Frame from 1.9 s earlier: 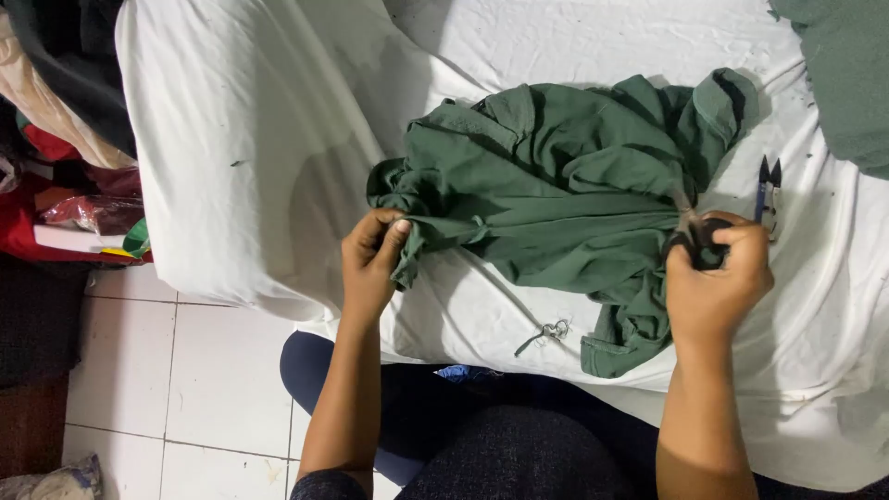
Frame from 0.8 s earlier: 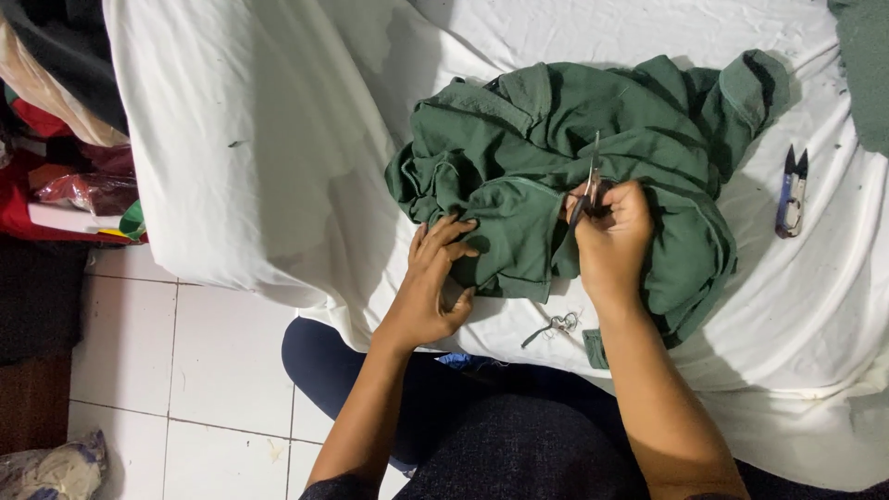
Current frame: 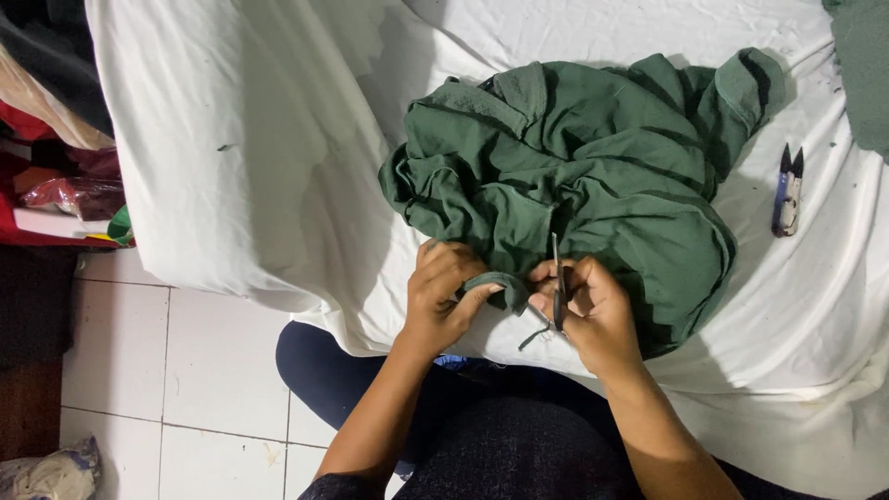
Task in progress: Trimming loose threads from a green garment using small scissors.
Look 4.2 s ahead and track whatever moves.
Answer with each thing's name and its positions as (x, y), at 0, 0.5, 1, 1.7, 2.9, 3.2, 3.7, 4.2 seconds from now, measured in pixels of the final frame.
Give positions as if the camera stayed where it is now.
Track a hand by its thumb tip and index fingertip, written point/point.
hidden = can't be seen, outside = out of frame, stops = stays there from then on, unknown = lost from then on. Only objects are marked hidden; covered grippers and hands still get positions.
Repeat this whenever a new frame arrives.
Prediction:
dark green shirt: (576, 187) (583, 184) (585, 177) (591, 181) (584, 192) (592, 197) (589, 188) (527, 47)
black-handled scissors: (560, 285) (738, 256) (722, 253) (600, 273) (669, 291) (778, 300) (614, 234) (747, 19)
left hand: (504, 284)/(493, 277) (501, 276)/(473, 225) (505, 252)/(512, 235) (524, 269)/(521, 268) (474, 271)/(465, 243) (451, 217)/(442, 183) (471, 158)/(467, 135) (364, 111)/(331, 70)
right hand: (530, 298)/(559, 292) (679, 267)/(708, 269) (666, 256)/(704, 260) (571, 275)/(613, 282) (634, 293)/(666, 299) (724, 292)/(786, 308) (632, 251)/(650, 251) (726, 39)/(773, 30)

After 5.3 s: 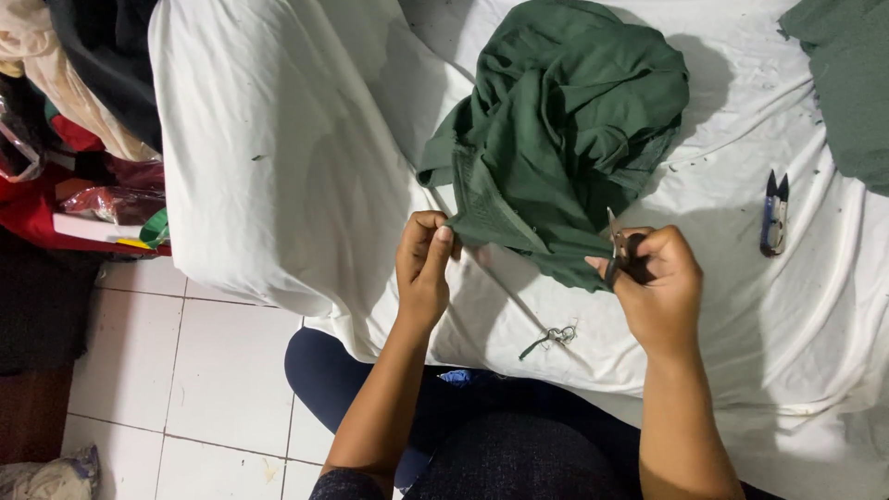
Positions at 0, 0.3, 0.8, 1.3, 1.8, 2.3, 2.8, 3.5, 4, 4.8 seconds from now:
black-handled scissors: (617, 247) (605, 255) (607, 275) (555, 286) (555, 286) (566, 290) (555, 285) (550, 281) (566, 284) (565, 299)
left hand: (442, 227)/(449, 231) (434, 235)/(443, 241) (509, 247)/(467, 210) (523, 246)/(483, 212) (525, 247)/(484, 210) (520, 245)/(478, 205) (515, 237)/(480, 203) (513, 247)/(479, 212) (518, 247)/(481, 209) (527, 254)/(481, 208)
right hand: (589, 261)/(634, 264) (599, 269)/(624, 263) (582, 282)/(624, 292) (550, 312)/(584, 306) (552, 314)/(582, 308) (556, 308)/(588, 313) (552, 310)/(588, 307) (548, 307)/(580, 298) (559, 308)/(593, 307) (564, 326)/(593, 319)

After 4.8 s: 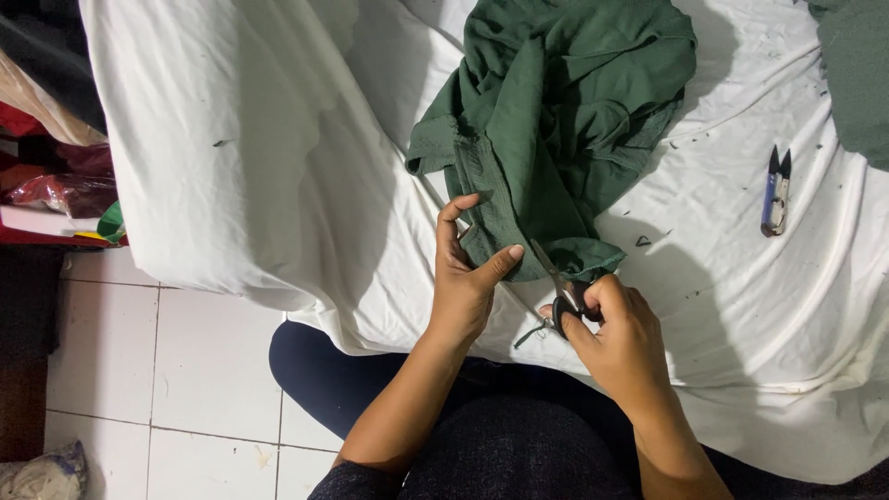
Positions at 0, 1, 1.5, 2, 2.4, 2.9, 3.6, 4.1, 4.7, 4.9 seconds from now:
black-handled scissors: (563, 289) (536, 291) (565, 218) (530, 223) (526, 220) (536, 219) (553, 163) (575, 183) (575, 196) (561, 189)
left hand: (524, 245)/(473, 195) (491, 176)/(476, 169) (501, 177)/(491, 172) (500, 174)/(507, 169) (505, 178)/(511, 175) (507, 179)/(509, 175) (501, 170)/(493, 175) (497, 162)/(476, 184) (488, 192)/(478, 183) (496, 192)/(482, 184)
right hand: (561, 316)/(592, 310) (535, 308)/(557, 301) (532, 231)/(576, 243) (510, 245)/(554, 243) (506, 243)/(544, 245) (507, 238)/(539, 246) (524, 179)/(554, 191) (535, 192)/(564, 203) (534, 205)/(566, 213) (527, 193)/(572, 202)

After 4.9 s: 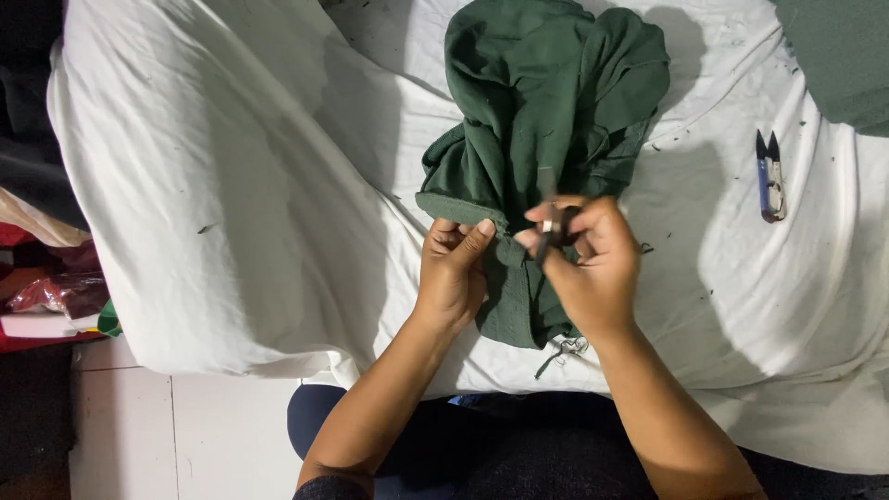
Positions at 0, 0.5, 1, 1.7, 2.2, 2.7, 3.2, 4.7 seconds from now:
black-handled scissors: (550, 222) (579, 196) (541, 260) (529, 255) (532, 260) (526, 262) (547, 250) (554, 197)
left hand: (486, 227)/(471, 222) (502, 229)/(478, 231) (490, 232)/(472, 225) (487, 232)/(476, 222) (489, 228)/(471, 227) (491, 228)/(476, 228) (488, 230)/(474, 230) (502, 235)/(486, 226)
right hand: (517, 231)/(564, 233) (547, 208)/(586, 220) (523, 290)/(571, 275) (523, 280)/(558, 275) (515, 287)/(556, 281) (515, 289)/(548, 285) (529, 276)/(555, 279) (527, 214)/(561, 223)

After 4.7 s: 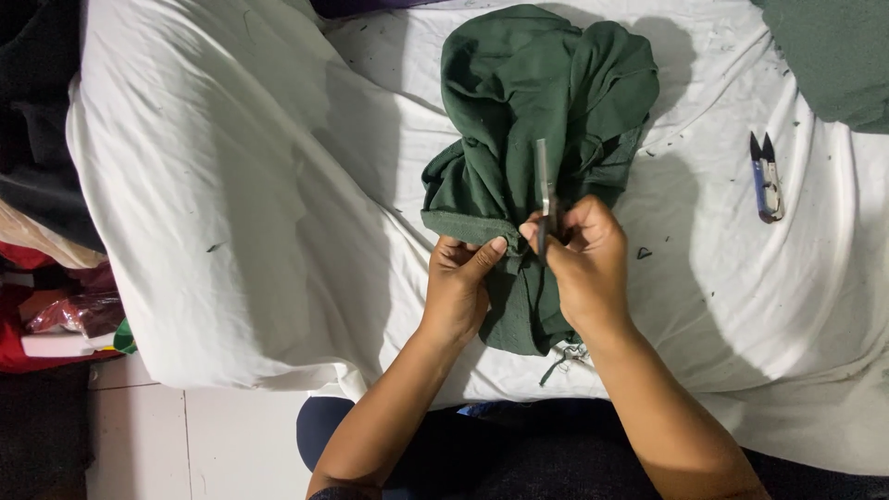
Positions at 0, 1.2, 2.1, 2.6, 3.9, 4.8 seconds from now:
black-handled scissors: (546, 206) (517, 274) (553, 252) (545, 223) (534, 264) (565, 231)
left hand: (499, 245)/(484, 236) (489, 242)/(476, 236) (485, 239)/(460, 245) (491, 249)/(478, 233) (477, 233)/(474, 233) (473, 232)/(467, 239)
right hand: (520, 223)/(554, 230) (502, 303)/(538, 298) (528, 272)/(556, 278) (523, 252)/(562, 216) (532, 294)/(550, 283) (544, 248)/(571, 254)

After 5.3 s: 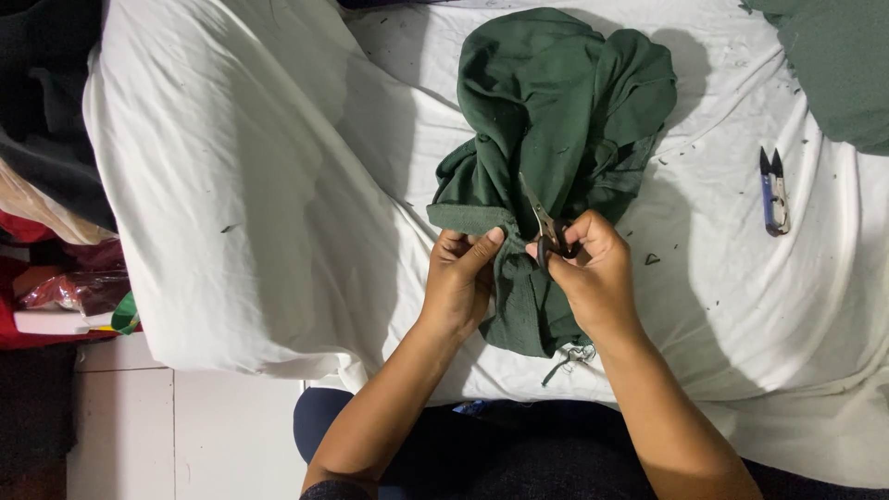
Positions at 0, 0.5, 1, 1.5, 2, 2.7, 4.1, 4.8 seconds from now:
black-handled scissors: (547, 231) (553, 255) (547, 263) (550, 263) (556, 257) (540, 266) (557, 245) (571, 226)
right hand: (527, 245)/(562, 248) (553, 279)/(585, 270) (551, 288)/(576, 271) (542, 282)/(580, 275) (556, 279)/(583, 274) (542, 289)/(570, 275) (534, 259)/(579, 260) (541, 240)/(579, 245)

